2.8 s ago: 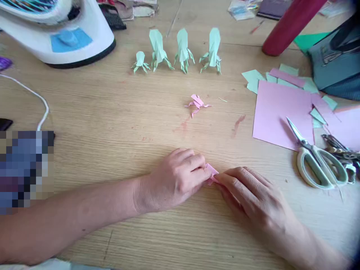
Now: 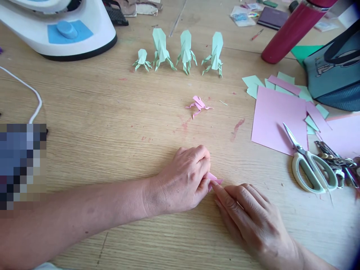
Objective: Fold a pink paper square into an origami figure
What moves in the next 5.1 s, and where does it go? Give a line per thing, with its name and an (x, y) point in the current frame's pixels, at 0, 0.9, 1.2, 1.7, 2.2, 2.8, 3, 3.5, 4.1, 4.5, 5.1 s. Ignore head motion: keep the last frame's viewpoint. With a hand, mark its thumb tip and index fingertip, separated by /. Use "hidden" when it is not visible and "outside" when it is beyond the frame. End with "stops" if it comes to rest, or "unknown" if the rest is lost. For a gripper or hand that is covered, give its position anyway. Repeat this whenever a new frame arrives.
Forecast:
small folded pink paper: (214, 180) (212, 180) (212, 181) (212, 181) (211, 180) (208, 180) (208, 187) (208, 177) (204, 178) (206, 181) (202, 177)
left hand: (210, 176)/(208, 176) (204, 177)/(206, 179) (209, 176)/(207, 179) (216, 177)/(211, 179) (211, 176)/(210, 177) (212, 183)/(210, 179) (211, 185)/(206, 183) (215, 178)/(213, 176) (213, 169)/(205, 171) (217, 189)/(206, 178) (212, 179)/(200, 176)
right hand: (223, 204)/(212, 187) (222, 199)/(212, 185) (221, 200)/(212, 186) (221, 201)/(213, 190) (220, 200)/(212, 184) (233, 197)/(226, 195) (238, 193)/(227, 189) (244, 180)/(232, 175) (203, 173)/(206, 179) (197, 179)/(210, 187) (199, 177)/(205, 187)

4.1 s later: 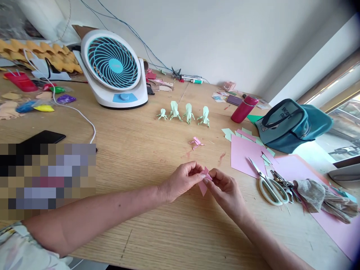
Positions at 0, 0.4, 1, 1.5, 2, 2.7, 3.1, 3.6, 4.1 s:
small folded pink paper: (204, 182) (206, 186) (203, 185) (203, 190) (202, 189) (206, 185) stops
left hand: (210, 175)/(205, 177) (212, 188)/(206, 184) (209, 185)/(201, 184) (207, 182)/(200, 185) (207, 178)/(199, 185) (204, 178)/(208, 177) (207, 177)/(213, 180) (209, 179)/(210, 182) (210, 183)/(208, 182)
right hand: (204, 178)/(205, 186) (200, 186)/(208, 193) (201, 186)/(205, 194) (201, 187)/(209, 196) (202, 185)/(208, 195) (206, 181)/(206, 191) (206, 183)/(206, 195) (207, 183)/(208, 197) (205, 187)/(204, 195)

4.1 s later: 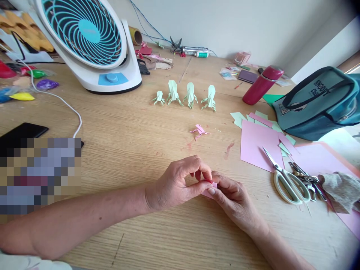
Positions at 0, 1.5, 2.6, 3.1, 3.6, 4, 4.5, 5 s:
small folded pink paper: (211, 188) (203, 166) (196, 156) (201, 168) (203, 179) (204, 178) (208, 180) (214, 182)
grey cloth rag: (341, 191) (347, 188) (264, 196) outside (339, 231) stops
left hand: (214, 185)/(211, 184) (203, 157)/(194, 152) (194, 147)/(188, 140) (202, 157)/(195, 152) (206, 171)/(201, 163) (209, 174)/(204, 171) (206, 172)/(206, 175) (209, 182)/(214, 187)
right hand: (207, 188)/(206, 197) (325, 187)/(331, 178) (247, 213)/(244, 190) outside (317, 204)/(317, 189) (200, 179)/(194, 179) (206, 184)/(197, 181) (205, 189)/(197, 186)

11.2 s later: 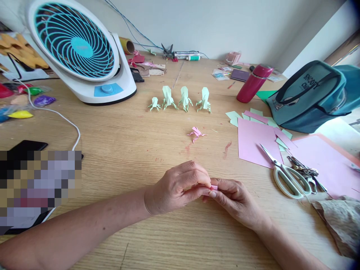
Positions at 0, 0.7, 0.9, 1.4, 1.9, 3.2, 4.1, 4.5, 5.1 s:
small folded pink paper: (213, 187) (214, 184) (213, 185) (214, 182) (211, 184) (212, 195) (209, 189) (208, 189) (211, 185)
left hand: (213, 193)/(214, 192) (213, 187)/(212, 189) (211, 187)/(212, 188) (210, 180)/(206, 185) (205, 174)/(202, 178) (211, 188)/(221, 195) (196, 185)/(206, 187) (195, 183)/(206, 188) (197, 180)/(205, 186)
right hand: (207, 196)/(196, 194) (210, 187)/(201, 182) (208, 190)/(199, 181) (207, 188)/(200, 181) (211, 184)/(211, 180) (215, 189)/(211, 185) (211, 186)/(208, 184) (210, 187)/(206, 184) (213, 182)/(209, 182)

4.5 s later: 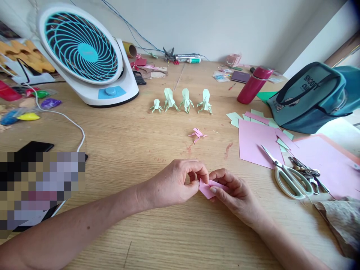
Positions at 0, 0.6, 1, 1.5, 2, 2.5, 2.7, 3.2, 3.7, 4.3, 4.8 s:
small folded pink paper: (210, 188) (212, 185) (213, 185) (214, 185) (216, 182) (215, 185) (215, 184) (212, 185) (211, 187) (210, 182) (212, 184)
left hand: (196, 183)/(207, 187) (199, 180)/(207, 186) (207, 178)/(201, 183) (213, 181)/(208, 187) (209, 181)/(216, 182) (210, 180)/(210, 183) (211, 184)/(212, 184) (210, 183)/(213, 183) (213, 181)/(207, 186) (209, 180)/(206, 183) (210, 181)/(205, 184)
right hand: (211, 186)/(208, 184) (214, 182)/(210, 181) (214, 182)/(212, 183) (215, 182)/(212, 183) (217, 180)/(215, 179) (217, 180)/(214, 182) (214, 181)/(213, 183) (214, 181)/(213, 184) (212, 181)/(214, 186) (208, 187)/(203, 188) (208, 190)/(198, 192)

